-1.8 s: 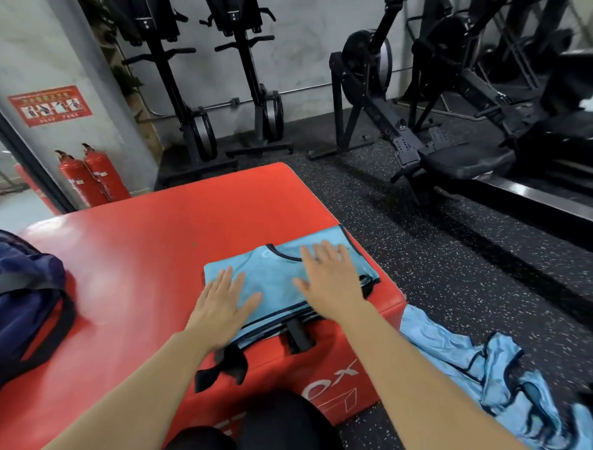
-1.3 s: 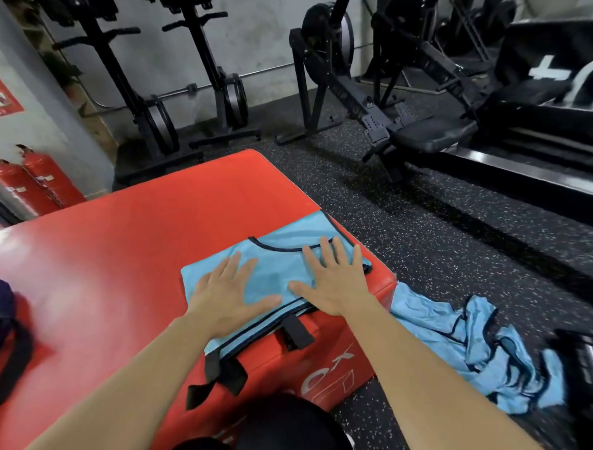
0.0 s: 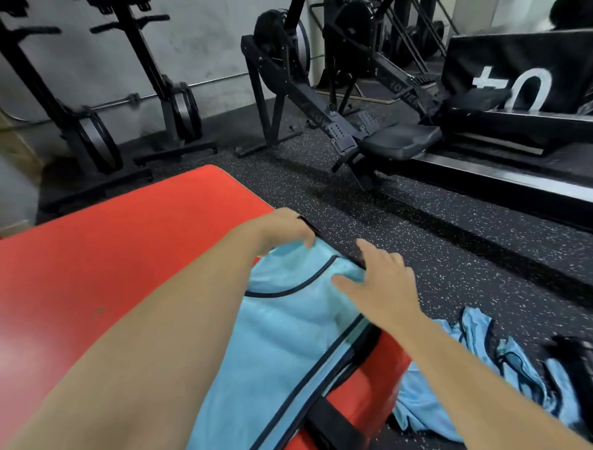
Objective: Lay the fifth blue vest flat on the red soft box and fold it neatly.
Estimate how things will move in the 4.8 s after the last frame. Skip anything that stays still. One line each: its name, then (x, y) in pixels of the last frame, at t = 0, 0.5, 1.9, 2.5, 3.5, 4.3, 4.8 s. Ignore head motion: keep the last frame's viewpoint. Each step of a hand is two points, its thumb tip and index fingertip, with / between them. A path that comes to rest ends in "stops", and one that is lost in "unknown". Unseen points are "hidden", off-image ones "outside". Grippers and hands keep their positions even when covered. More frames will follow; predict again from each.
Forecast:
light blue vest with black trim: (283, 329) (222, 373) (213, 406) (203, 402) (191, 355) (189, 406) (179, 402)
left hand: (311, 247)/(305, 240) (213, 245)/(229, 240) (240, 341)/(231, 293) (161, 371)/(129, 387) (131, 313)/(130, 311) outside/(173, 418) (152, 396)/(118, 419)
right hand: (332, 275)/(352, 241) (304, 288)/(317, 289) outside/(246, 343) outside/(252, 348) (210, 288)/(205, 284) (281, 368)/(260, 354) (199, 411)/(218, 334)

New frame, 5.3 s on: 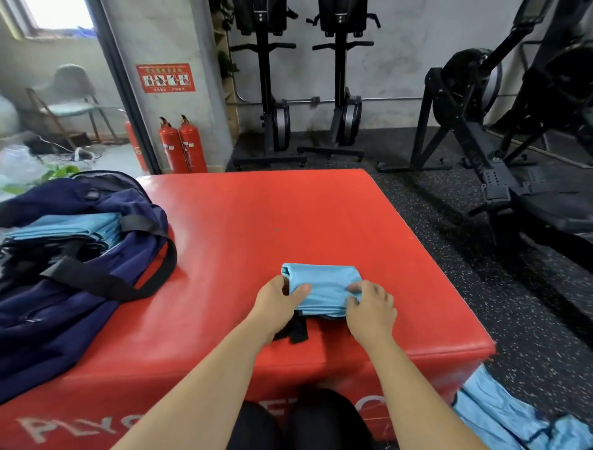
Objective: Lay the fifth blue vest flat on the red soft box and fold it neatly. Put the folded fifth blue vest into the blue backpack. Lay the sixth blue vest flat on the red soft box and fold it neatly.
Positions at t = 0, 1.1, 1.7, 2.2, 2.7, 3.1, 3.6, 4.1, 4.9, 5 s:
light blue vest with black trim: (322, 289) outside (46, 213) (47, 214) (51, 216) (30, 216) (30, 216) hidden hidden hidden
left hand: (306, 285)/(299, 292) outside (33, 221)/(39, 224) (46, 236)/(63, 206) (48, 239)/(62, 208) (43, 231)/(63, 189) (278, 253)/(295, 213) (518, 368)/(536, 325) (548, 449)/(575, 432) (542, 448)/(568, 433)
right hand: (352, 299)/(350, 286) (52, 216)/(53, 217) (89, 211)/(110, 215) (88, 234)/(81, 207) (90, 237)/(84, 211) (124, 224)/(124, 189) (293, 257)/(306, 214) (546, 374)/(574, 330) outside outside

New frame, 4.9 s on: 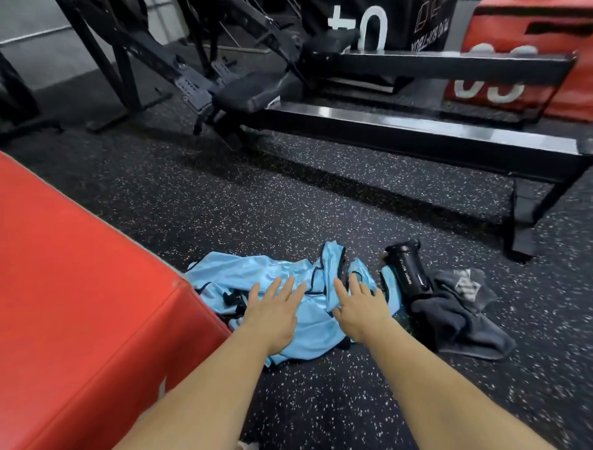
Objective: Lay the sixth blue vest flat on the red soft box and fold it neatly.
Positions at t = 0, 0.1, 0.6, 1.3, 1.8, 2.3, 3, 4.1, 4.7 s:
light blue vest with black trim: (269, 276) (269, 276) (269, 276) (296, 263) (285, 253) (274, 304) (211, 327) (141, 385) (144, 410)
left hand: (294, 309)/(303, 277) (296, 307)/(305, 277) (287, 310)/(303, 284) (270, 292)/(287, 261) (247, 245)/(246, 195) (237, 208)/(238, 206) (83, 208)/(94, 198) outside outside
right hand: (334, 303)/(336, 274) (331, 306)/(334, 280) (319, 302)/(326, 296) (321, 244)/(317, 245) (278, 172)/(278, 178) (257, 200)/(234, 183) (332, 262)/(330, 262) outside/(6, 213) unknown

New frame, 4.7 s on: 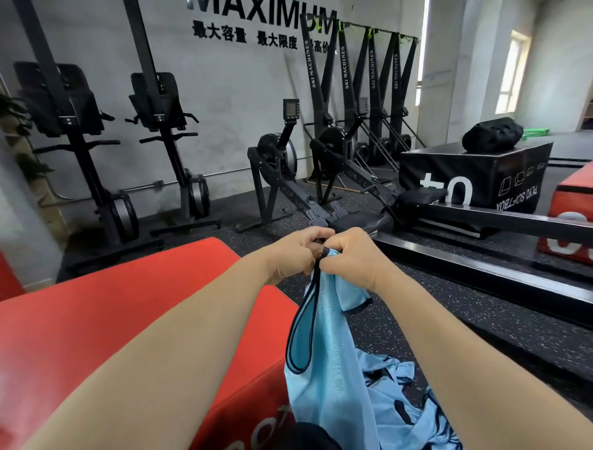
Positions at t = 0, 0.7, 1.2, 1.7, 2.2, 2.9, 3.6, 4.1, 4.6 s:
light blue vest with black trim: (329, 362) (318, 369) (342, 364) (368, 355) (382, 329) (390, 273) (327, 217) (224, 277) (192, 297)
left hand: (309, 268)/(336, 239) (305, 256)/(305, 256) (317, 240)/(308, 250) (337, 241)/(326, 243) (337, 234)/(330, 241) (361, 178)/(348, 192) (272, 127)/(259, 144) (159, 243)/(140, 260) (62, 302)/(39, 320)
right hand: (325, 266)/(339, 268) (338, 252)/(351, 258) (363, 271)/(379, 261) (386, 250)/(396, 257) (431, 217)/(430, 224) (415, 178)/(432, 195) (327, 137)/(346, 142) (194, 236)/(212, 233) (85, 313)/(95, 322)

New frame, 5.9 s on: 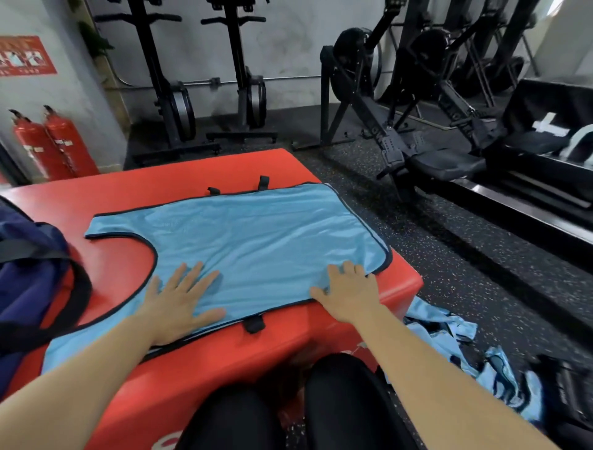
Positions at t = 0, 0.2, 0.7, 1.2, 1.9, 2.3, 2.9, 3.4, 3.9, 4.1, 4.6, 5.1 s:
light blue vest with black trim: (246, 251) (246, 251) (251, 254) (261, 250) (259, 266) (259, 266) (250, 259) (253, 259) (258, 284) (260, 281) (257, 285) (251, 290)
left hand: (222, 312)/(217, 268) (213, 322)/(209, 274) (253, 296)/(241, 258) (282, 290)/(265, 255) (280, 300)/(252, 271) (254, 238)/(240, 228) (192, 216)/(191, 210) (175, 205)/(164, 206) (166, 255)/(169, 259) (164, 247)/(166, 250) (151, 305)/(156, 303) (157, 349)/(167, 342)
right hand: (313, 284)/(331, 271) (320, 293)/(331, 282) (383, 259)/(386, 252) (383, 259)/(392, 250) (317, 256)/(335, 233) (276, 232)/(277, 219) (288, 204)/(290, 198) (319, 183)/(314, 187) (344, 220)/(337, 221) (359, 216)/(351, 215) (380, 252)/(371, 251) (397, 272)/(385, 267)

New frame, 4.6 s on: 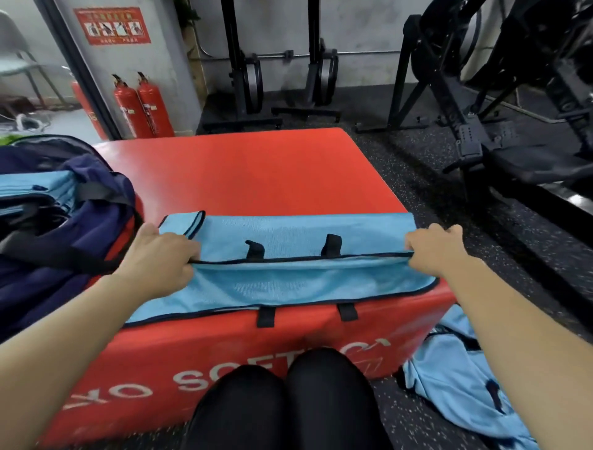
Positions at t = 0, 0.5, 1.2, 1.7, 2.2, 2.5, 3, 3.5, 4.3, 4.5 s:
light blue vest with black trim: (283, 260) (276, 263) (281, 263) (287, 265) (290, 258) (296, 256) (295, 256) (290, 260) (279, 259) (279, 259)
left hand: (185, 258)/(191, 257) (184, 297)/(195, 293) (257, 239)/(263, 281) (281, 257)/(276, 260) (310, 294)/(307, 252) (313, 298)/(307, 251) (333, 272)/(324, 255) (358, 291)/(350, 257) (362, 307)/(348, 253) (363, 302)/(351, 253)
right hand: (420, 251)/(410, 248) (434, 275)/(422, 267) (331, 242)/(329, 269) (338, 298)/(352, 305) (371, 301)/(358, 296) (359, 306)/(363, 277) (426, 313)/(419, 299) (438, 303)/(427, 289) (342, 277)/(352, 253) (389, 279)/(414, 259)

